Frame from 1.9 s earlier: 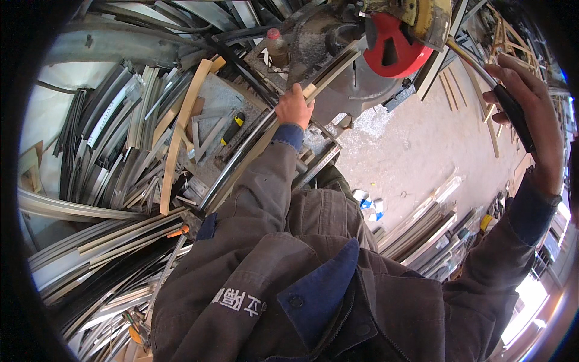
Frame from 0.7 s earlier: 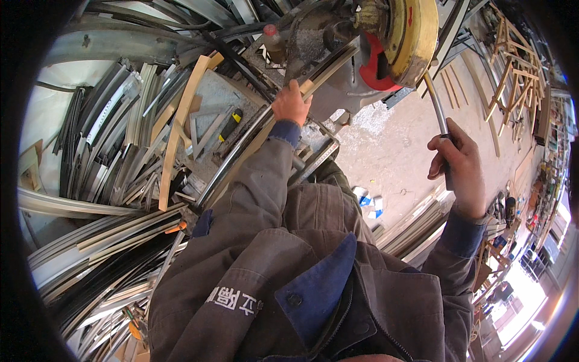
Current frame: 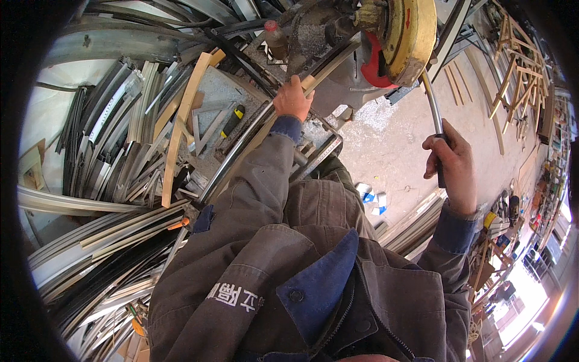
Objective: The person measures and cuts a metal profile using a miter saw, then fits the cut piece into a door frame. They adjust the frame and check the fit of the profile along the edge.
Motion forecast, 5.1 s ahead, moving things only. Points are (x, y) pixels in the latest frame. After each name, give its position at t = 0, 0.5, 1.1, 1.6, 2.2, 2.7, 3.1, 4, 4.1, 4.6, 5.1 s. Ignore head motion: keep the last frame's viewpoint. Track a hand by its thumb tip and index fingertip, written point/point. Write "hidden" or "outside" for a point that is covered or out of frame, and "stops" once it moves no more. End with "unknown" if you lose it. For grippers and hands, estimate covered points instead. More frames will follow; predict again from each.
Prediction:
grey-bronze metal profile: (264, 129) (264, 130) (263, 131) (264, 131) (264, 130) (263, 130) (264, 128) (266, 137) (266, 139) (268, 144) (310, 140)
yellow miter saw head with lever: (406, 38) (404, 40) (401, 44) (396, 46) (387, 48) (397, 44) (417, 19) (413, 26) stops
small wooden block: (308, 82) (308, 82) (308, 82) (307, 82) (307, 82) (307, 83) (307, 82) (306, 83) (306, 84) (317, 92) (314, 88)
left hand: (313, 92)/(295, 82) (313, 92)/(295, 81) (313, 91)/(295, 83) (313, 91)/(296, 83) (313, 93)/(296, 84) (313, 92)/(294, 83) (313, 91)/(295, 83) (311, 102)/(291, 82) (311, 103)/(291, 83) (316, 99)/(308, 94) (315, 95)/(308, 90)
right hand: (434, 139)/(429, 134) (425, 143)/(419, 135) (412, 146)/(407, 141) (397, 146)/(395, 144) (380, 143)/(381, 144) (404, 150)/(407, 137) (517, 93)/(506, 64) (318, 92)/(311, 101) (314, 89)/(309, 97) (320, 100)/(315, 108) (346, 117)/(341, 123)

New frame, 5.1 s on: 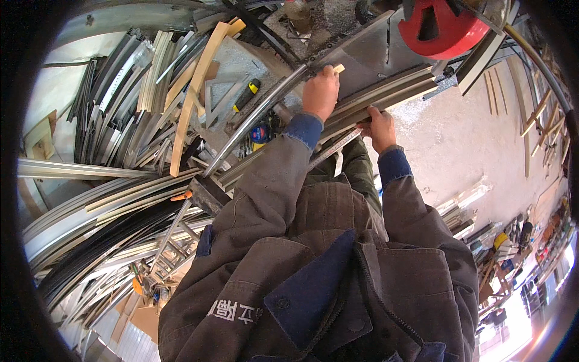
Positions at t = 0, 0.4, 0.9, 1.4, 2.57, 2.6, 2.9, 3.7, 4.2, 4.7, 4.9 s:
grey-bronze metal profile: (327, 125) (331, 149) (345, 157) (370, 165) (415, 152) (415, 151) (408, 148) (479, 151) (536, 172) (540, 181) (535, 175)
left hand: (338, 76)/(331, 70) (339, 81)/(332, 66) (346, 161)/(338, 131) (355, 184)/(363, 158) (382, 177)/(380, 159) (381, 176)/(378, 159) (386, 169)/(384, 150) (477, 162)/(475, 143) (529, 175)/(541, 167) (540, 184)/(537, 177) (536, 179)/(534, 166)
right hand: (371, 106)/(365, 111) (382, 131)/(375, 135) (396, 148)/(389, 151) (468, 133)/(459, 131) outside outside unknown

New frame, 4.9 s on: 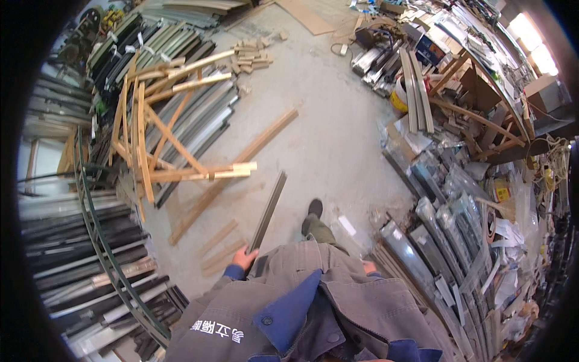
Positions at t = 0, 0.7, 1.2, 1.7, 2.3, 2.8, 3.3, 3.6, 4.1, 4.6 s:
grey-bronze metal profile: (257, 238) (263, 116) (270, 47) (268, 32) outside outside outside outside outside outside
left hand: (258, 252)/(249, 246) (263, 122)/(256, 127) (271, 49)/(262, 52) (264, 36)/(258, 41) outside outside outside outside outside outside
right hand: (357, 262)/(357, 261) (349, 129)/(351, 136) (358, 36)/(360, 40) outside outside outside outside outside outside outside

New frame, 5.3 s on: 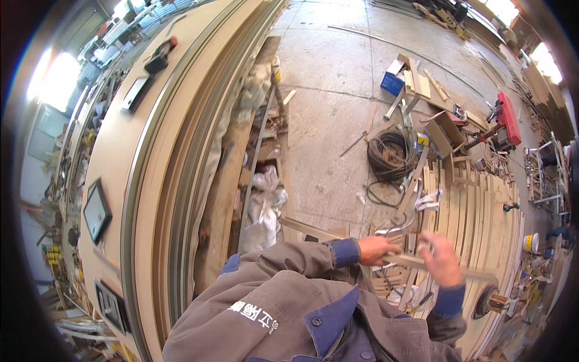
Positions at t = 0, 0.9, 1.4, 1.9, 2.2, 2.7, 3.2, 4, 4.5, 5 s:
grey-bronze metal profile: (396, 258) (379, 52) outside outside outside (253, 7) stops
left hand: (382, 264)/(400, 253) (362, 22)/(362, 16) outside outside/(300, 4) (292, 0)/(295, 6) outside/(291, 5) outside/(291, 4) stops
right hand: (422, 250)/(424, 235) (390, 57)/(389, 60) outside/(388, 2) outside outside (248, 6)/(249, 8) (247, 4)/(246, 8) (243, 3)/(242, 8) stops

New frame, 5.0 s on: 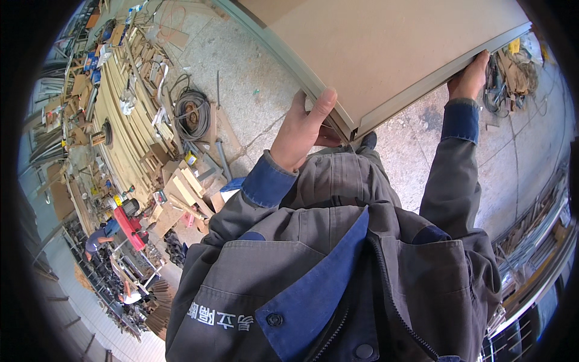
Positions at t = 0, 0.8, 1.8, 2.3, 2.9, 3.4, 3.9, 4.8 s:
left hand: (330, 91)/(326, 93) (332, 92)/(330, 92) (336, 95)/(328, 86) (328, 126)/(325, 114) (340, 147)/(336, 143) (325, 129)/(335, 125) (343, 133)/(348, 136) (317, 121)/(321, 118)

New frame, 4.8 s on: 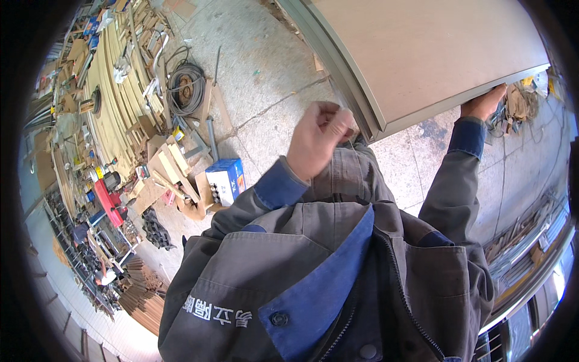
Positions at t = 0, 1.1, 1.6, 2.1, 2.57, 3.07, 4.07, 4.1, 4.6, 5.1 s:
grey-bronze metal profile: (466, 96) (464, 94) (465, 93) (466, 89) (467, 88) (487, 70) (509, 69) (509, 70) (526, 72) (528, 75)
left hand: (345, 112)/(342, 109) (381, 96)/(363, 95) (380, 98)/(358, 92) (376, 95)/(352, 93) (371, 101)/(341, 80) (482, 104)/(489, 70) (466, 91)/(464, 58) (466, 91)/(464, 58) (515, 87)/(511, 54) (515, 79)/(512, 50)
right hand: (505, 82)/(493, 66) (502, 84)/(489, 73) (504, 85)/(487, 71) (503, 83)/(488, 69) (498, 83)/(481, 68) (478, 70)/(457, 70) (528, 65)/(521, 65) (527, 65)/(520, 65) (529, 71)/(521, 71) (531, 80)/(526, 79)

